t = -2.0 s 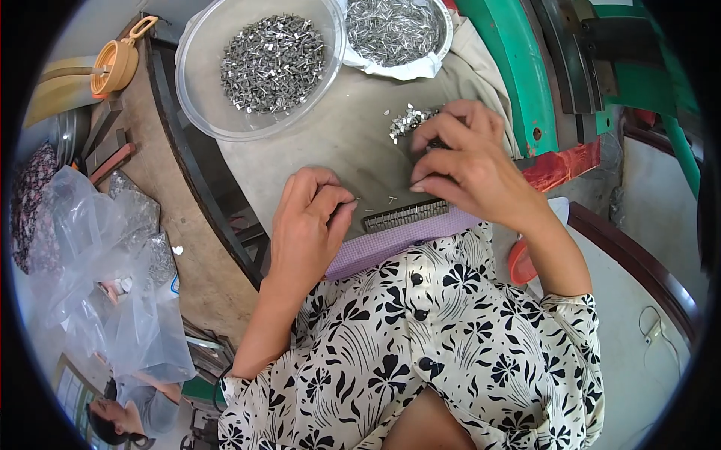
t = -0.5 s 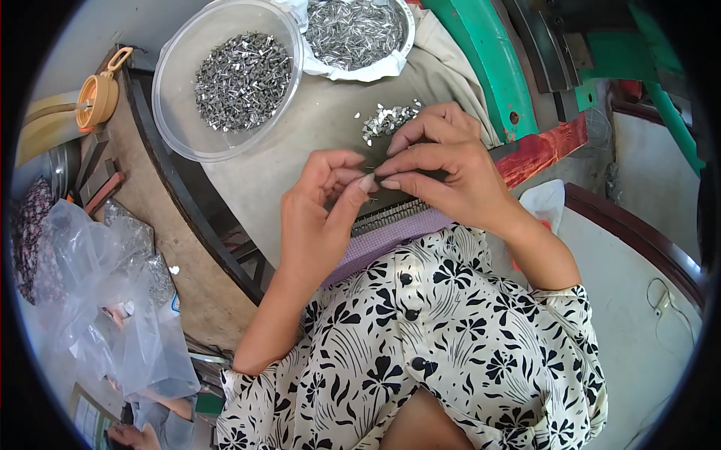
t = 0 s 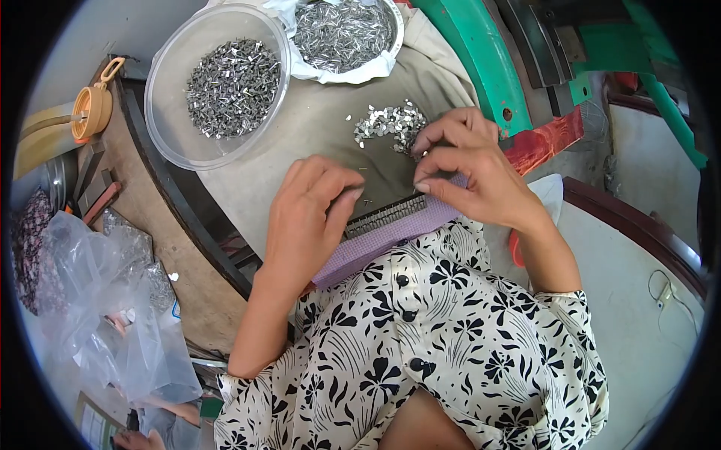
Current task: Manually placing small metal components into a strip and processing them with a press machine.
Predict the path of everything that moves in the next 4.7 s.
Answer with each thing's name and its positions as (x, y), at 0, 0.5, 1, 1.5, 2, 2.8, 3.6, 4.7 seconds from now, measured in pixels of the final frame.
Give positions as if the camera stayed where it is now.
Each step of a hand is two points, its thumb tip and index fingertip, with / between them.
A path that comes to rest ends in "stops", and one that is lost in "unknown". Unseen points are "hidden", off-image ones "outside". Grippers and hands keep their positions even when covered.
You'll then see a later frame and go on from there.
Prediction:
left hand: (350, 196)/(351, 184) (328, 232)/(327, 220) (337, 217)/(332, 211) (356, 209)/(356, 200) (339, 191)/(335, 183) (352, 187)/(354, 175) (374, 188)/(373, 124) (335, 246)/(324, 222)
right hand: (427, 189)/(427, 180) (417, 200)/(420, 194) (369, 171)/(371, 161) (398, 162)/(401, 153) (397, 175)/(402, 162) (421, 199)/(420, 190) (426, 179)/(425, 170) (429, 205)/(428, 192)

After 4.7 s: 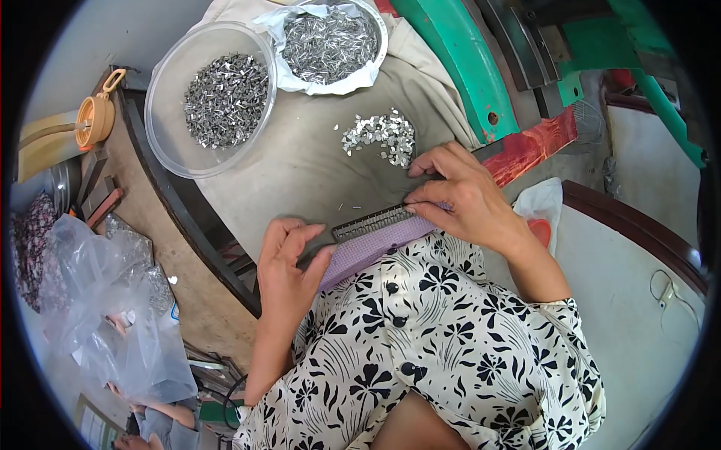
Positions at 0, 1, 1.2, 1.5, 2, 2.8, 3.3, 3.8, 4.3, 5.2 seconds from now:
slotted metal strip holding pins: (373, 223) (372, 222) (371, 221) (375, 216) (370, 215) (371, 209) (363, 211) (359, 210) (363, 204) (557, 83)
flat dark metal bar: (488, 151) (488, 151) (473, 156) (480, 158) (481, 161) (480, 164) (433, 188) (355, 215) (361, 210) (603, 108)
left hand: (327, 252)/(316, 229) (336, 249)/(325, 231) (340, 247)/(328, 231) (342, 244)/(332, 228) (335, 243)/(325, 230) (334, 238)/(325, 224) (338, 235)/(327, 222) (324, 232)/(314, 226) (333, 233)/(324, 233) (514, 67)/(527, 59)
right hand: (418, 211)/(417, 198) (430, 207)/(428, 193) (469, 183)/(469, 168) (494, 170)/(493, 145) (496, 173)/(496, 151) (494, 179)/(495, 159) (459, 197)/(460, 174) (406, 210)/(395, 192) (406, 208)/(401, 185) (564, 136)/(578, 123)

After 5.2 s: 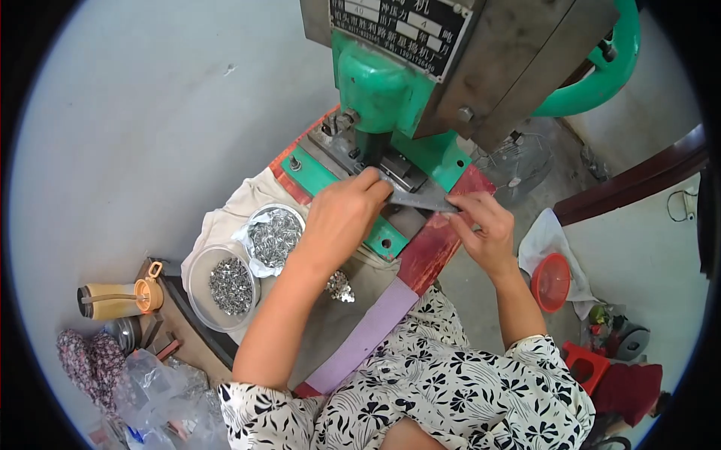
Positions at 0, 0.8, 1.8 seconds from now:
slotted metal strip holding pins: (408, 197) (394, 191) (388, 190)
flat dark metal bar: (425, 200) (414, 201) (403, 194)
left hand: (376, 208)/(381, 196) (398, 231)/(410, 199) (385, 230)/(396, 195)
right hand: (446, 220)/(449, 204) (431, 224)/(437, 209) (408, 164)/(405, 167)

